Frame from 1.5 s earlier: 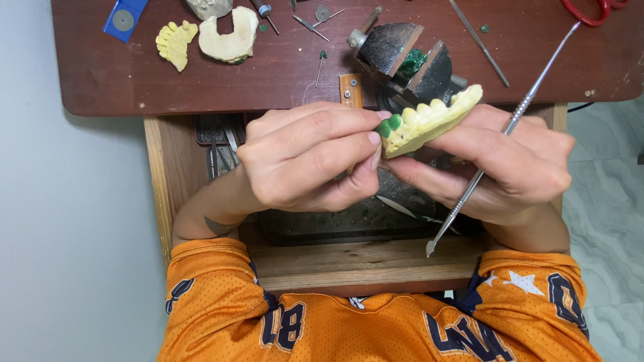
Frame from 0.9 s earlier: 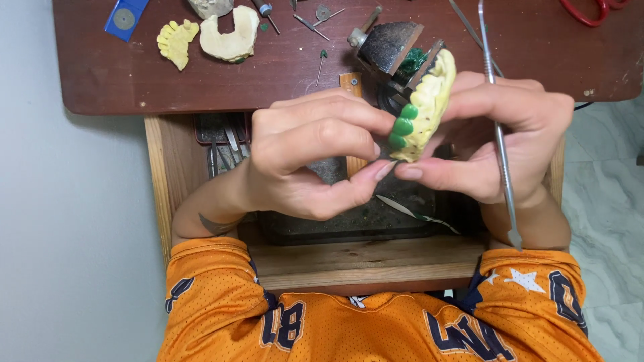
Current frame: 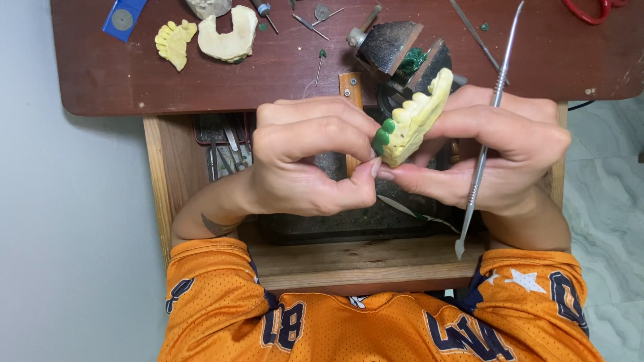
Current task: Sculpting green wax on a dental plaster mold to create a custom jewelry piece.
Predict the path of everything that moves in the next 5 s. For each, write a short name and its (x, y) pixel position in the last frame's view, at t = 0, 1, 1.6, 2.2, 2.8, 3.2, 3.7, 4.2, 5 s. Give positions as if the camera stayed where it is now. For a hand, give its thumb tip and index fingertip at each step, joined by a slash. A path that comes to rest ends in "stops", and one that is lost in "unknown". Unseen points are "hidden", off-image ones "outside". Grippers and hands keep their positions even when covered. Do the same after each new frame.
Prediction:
yellow dental plaster mold with green wax teeth: (415, 121) (426, 121) (418, 115) (404, 119) (414, 112) (416, 135) (414, 147) (412, 145) (410, 140)
double-ended metal wax carving tool: (489, 133) (500, 126) (489, 121) (477, 120) (490, 116) (493, 120) (492, 131) (491, 131) (484, 131)
left hand: (375, 166)/(369, 160) (386, 169)/(372, 160) (379, 167)/(372, 159) (381, 163)/(369, 152) (392, 153)/(373, 134) (402, 175)/(380, 142) (404, 187)/(384, 170) (403, 188)/(384, 164) (399, 183)/(381, 165)
right hand: (389, 161)/(419, 132) (411, 172)/(436, 133) (407, 182)/(426, 126) (412, 177)/(411, 123) (389, 150)/(418, 117) (387, 171)/(416, 137) (387, 176)/(407, 146) (387, 170)/(407, 145) (394, 169)/(410, 147)

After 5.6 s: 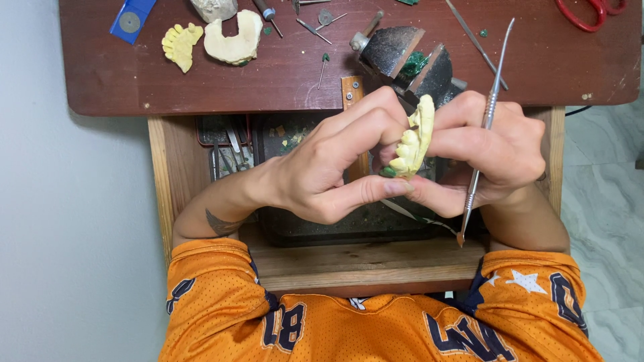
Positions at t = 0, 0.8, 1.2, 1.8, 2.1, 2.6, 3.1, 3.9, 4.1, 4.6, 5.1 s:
yellow dental plaster mold with green wax teeth: (414, 141) (414, 142) (412, 142) (429, 128) (428, 122) (421, 127) (414, 129) (402, 123) (402, 127) (406, 130) (421, 119)
double-ended metal wax carving tool: (486, 132) (486, 133) (485, 133) (512, 119) (514, 116) (505, 118) (490, 126) (473, 126) (475, 127) (478, 128) (498, 121)
left hand: (405, 183)/(387, 165) (404, 184)/(386, 166) (401, 185)/(386, 167) (413, 170)/(403, 150) (404, 162)/(404, 142) (389, 166)/(388, 163) (388, 174)/(384, 167) (375, 167)/(378, 159) (375, 172)/(375, 166) (377, 175)/(374, 170) (396, 172)/(385, 154)
right hand: (402, 174)/(416, 150) (402, 174)/(416, 150) (398, 175)/(414, 149) (401, 159)/(429, 133) (401, 155)/(433, 130) (406, 163)/(423, 131) (401, 162)/(416, 135) (394, 160)/(405, 135) (396, 164)/(407, 140) (399, 170)/(413, 145) (399, 161)/(422, 126)

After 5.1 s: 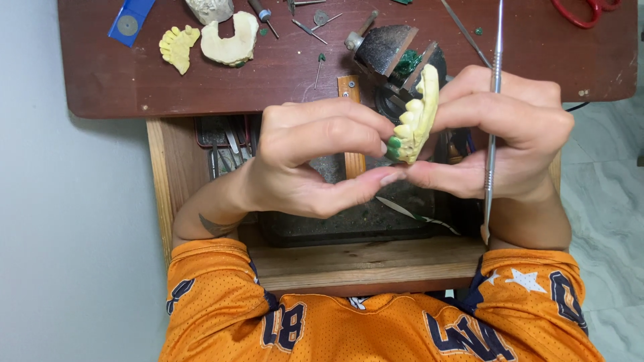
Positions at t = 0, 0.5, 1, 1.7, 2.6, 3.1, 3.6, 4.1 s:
yellow dental plaster mold with green wax teeth: (417, 119) (403, 115) (403, 117) (411, 104) (402, 115) (410, 111) (413, 103) (420, 94)
double-ended metal wax carving tool: (493, 120) (476, 118) (474, 118) (493, 112) (479, 117) (493, 111) (492, 108) (491, 121)
left hand: (393, 172)/(381, 155) (378, 164)/(373, 155) (378, 167)/(373, 158) (385, 157)/(367, 156) (381, 163)/(371, 156) (379, 161)/(370, 156) (392, 154)/(373, 136) (401, 147)/(365, 122)
right hand: (396, 161)/(418, 126) (392, 153)/(409, 130) (391, 156)/(409, 131) (407, 156)/(420, 114) (405, 161)/(414, 123) (413, 162)/(422, 118) (406, 150)/(421, 110) (397, 134)/(429, 94)

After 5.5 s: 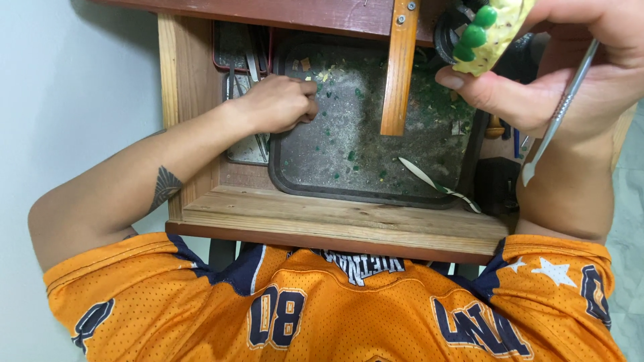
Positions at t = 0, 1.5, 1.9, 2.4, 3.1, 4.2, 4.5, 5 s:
yellow dental plaster mold with green wax teeth: (490, 34) (493, 41) (493, 42) (494, 49) (465, 53) (482, 41) (494, 39) (463, 50)
double-ended metal wax carving tool: (584, 68) (587, 75) (588, 78) (584, 73) (559, 71) (586, 64) (598, 67) (557, 69)
small green wax piece: hidden hidden hidden hidden (444, 109) hidden hidden (394, 136)
left hand: (305, 109)/(305, 114) (312, 121)/(317, 110) (317, 123)/(318, 117) (399, 130)/(408, 118) (421, 121)/(424, 56) (315, 142)/(319, 144) (333, 146)/(335, 144) (386, 140)/(385, 153)
right hand: (454, 75)/(522, 21) (452, 80)/(516, 26) (449, 82)/(517, 29) (448, 110)/(504, 49) (441, 124)/(470, 59) (439, 107)/(485, 38) (446, 108)/(497, 36) (430, 122)/(472, 59)

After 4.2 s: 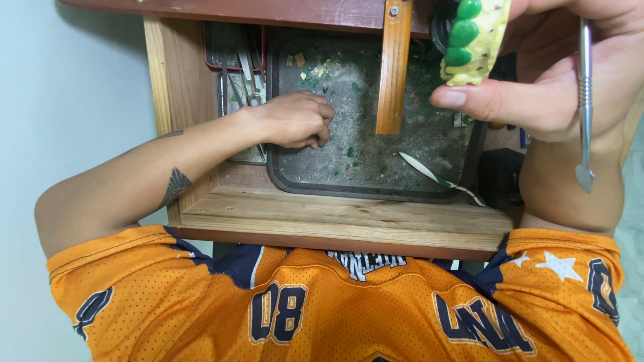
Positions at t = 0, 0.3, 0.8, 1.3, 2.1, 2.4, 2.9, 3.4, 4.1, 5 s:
yellow dental plaster mold with green wax teeth: (477, 38) (490, 36) (457, 48) (433, 68) (404, 123) (417, 137) (404, 130) (412, 142) (421, 164) (402, 158)
double-ended metal wax carving tool: (586, 60) (598, 63) (556, 66) (529, 77) (508, 109) (502, 114) (504, 111) (510, 114) (521, 120) (502, 138)
small green wax piece: hidden hidden (384, 144) (388, 171) (411, 142) hidden hidden hidden (410, 167) hidden
left hand: (313, 140)/(317, 142) (330, 145)/(332, 144) (375, 149)/(374, 162) (395, 147)/(382, 207) (411, 144)/(419, 155) (395, 155)/(401, 163) (404, 153)/(409, 155) (407, 142)/(410, 147) (408, 162)/(409, 158) (404, 171)/(392, 168)
right hand: (434, 107)/(480, 35) (441, 108)/(492, 33) (425, 123)/(466, 58) (410, 142)/(438, 73) (425, 172)/(404, 121) (421, 181)/(403, 138) (427, 175)/(408, 125) (431, 181)/(414, 138) (432, 177)/(407, 170) (417, 185)/(409, 149)

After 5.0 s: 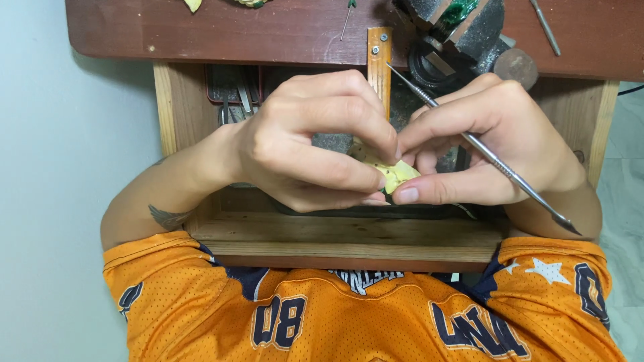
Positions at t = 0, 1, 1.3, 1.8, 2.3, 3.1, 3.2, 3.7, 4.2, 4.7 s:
yellow dental plaster mold with green wax teeth: (390, 171) (403, 153) (420, 142) (431, 94) (446, 66) (449, 81) (449, 79) (445, 82) (462, 75) (459, 89)
double-ended metal wax carving tool: (483, 149) (485, 129) (503, 123) (542, 95) (547, 90) (537, 100) (538, 99) (530, 101) (551, 95) (557, 103)
left hand: (391, 184)/(379, 182) (389, 147)/(386, 156) (405, 142)/(409, 145) (295, 112)/(293, 112) (407, 124)/(414, 96) (416, 143)/(417, 123) (416, 143)/(416, 123) (413, 141)/(409, 129) (432, 152)/(420, 127) (429, 143)/(411, 131)
right hand: (407, 195)/(398, 162) (411, 175)/(402, 141) (418, 172)/(416, 131) (437, 162)/(451, 96) (418, 126)/(449, 89) (419, 137)/(450, 98) (420, 134)/(451, 96) (415, 139)/(451, 105) (428, 130)/(458, 91) (429, 132)/(459, 106)

